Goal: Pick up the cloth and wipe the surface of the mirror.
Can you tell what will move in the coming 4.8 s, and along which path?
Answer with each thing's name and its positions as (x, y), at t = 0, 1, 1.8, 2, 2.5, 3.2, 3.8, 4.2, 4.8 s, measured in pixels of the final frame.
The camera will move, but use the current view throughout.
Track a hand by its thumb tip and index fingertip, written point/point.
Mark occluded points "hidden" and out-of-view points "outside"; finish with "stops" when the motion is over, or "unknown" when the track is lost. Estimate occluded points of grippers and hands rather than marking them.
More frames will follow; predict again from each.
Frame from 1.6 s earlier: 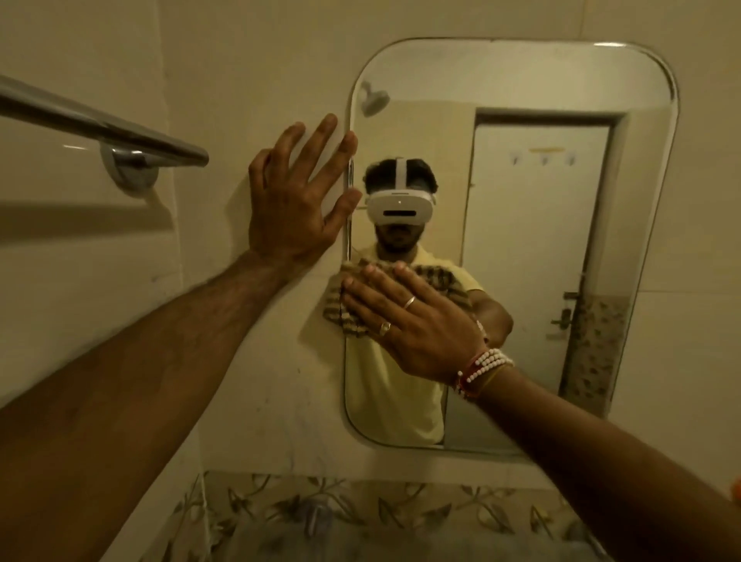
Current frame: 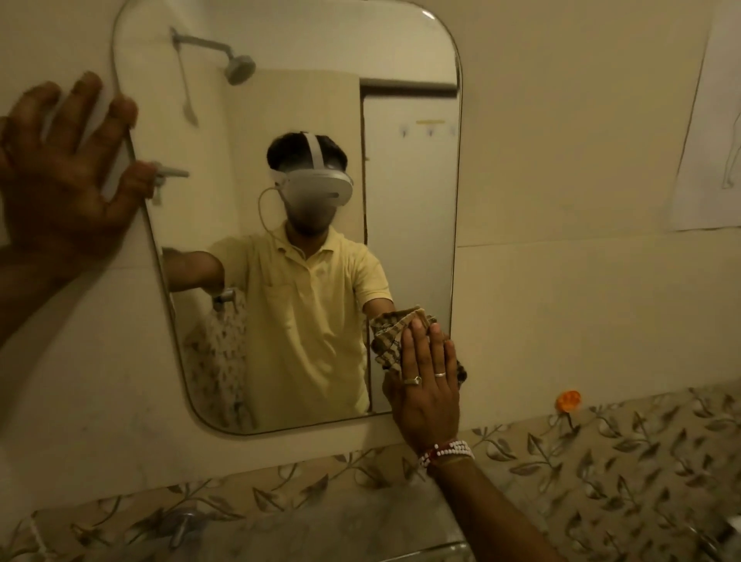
checked cloth: (419, 343) (425, 51) (180, 28) (166, 32) (416, 48) (156, 45) (438, 26) (289, 73) (324, 106)
left hand: (138, 169)/(113, 104) (140, 160)/(113, 96) (145, 162)/(112, 97) (142, 163)/(109, 95) (152, 155)/(116, 104) (157, 154)/(107, 90) (137, 141)/(127, 110) (133, 137)/(127, 104) (135, 145)/(121, 105)
right hand: (395, 361)/(413, 318) (404, 64)/(439, 13) (148, 44)/outside (144, 55)/outside (390, 67)/(421, 13) (114, 65)/outside (413, 41)/outside (247, 100)/(270, 25) (306, 132)/(317, 63)

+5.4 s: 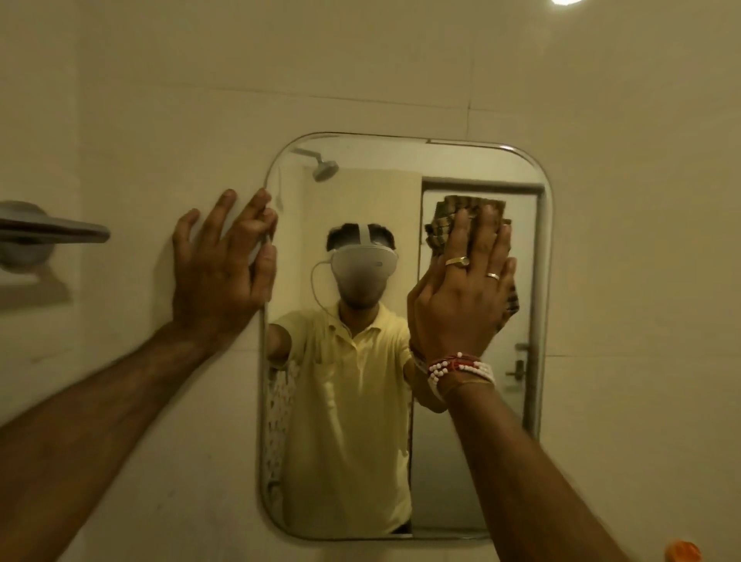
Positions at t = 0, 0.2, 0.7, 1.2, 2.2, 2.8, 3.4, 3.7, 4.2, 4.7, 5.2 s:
checked cloth: (475, 249) (376, 265) (393, 285) (515, 308) (519, 362) (295, 419) (501, 405) (527, 432) (451, 490) (308, 485) (318, 341)
right hand: (435, 261)/(461, 215) (339, 284)/(353, 230) (361, 299)/(377, 255) (471, 314)/(507, 285) (490, 375)/(521, 345) (278, 462)/(272, 397) (476, 420)/(506, 387) (500, 446)/(542, 418) (403, 505)/(457, 479) (272, 521)/(294, 467) (295, 353)/(299, 295)

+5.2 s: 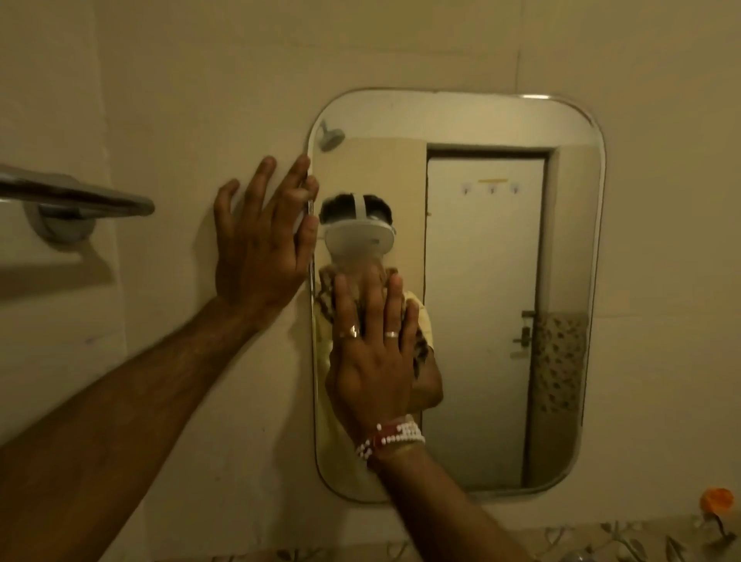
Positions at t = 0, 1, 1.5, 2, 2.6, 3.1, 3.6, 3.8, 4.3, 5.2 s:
checked cloth: (368, 311) (584, 120) (592, 126) (673, 141) outside outside outside outside outside outside
left hand: (306, 214)/(303, 184) (306, 215)/(298, 188) (342, 218)/(320, 158) (447, 240)/(434, 177) (714, 300)/(685, 260) outside outside outside outside outside
right hand: (344, 324)/(347, 265) (532, 149)/(556, 91) (535, 161)/(556, 96) (596, 178)/(619, 125) outside outside outside outside outside outside

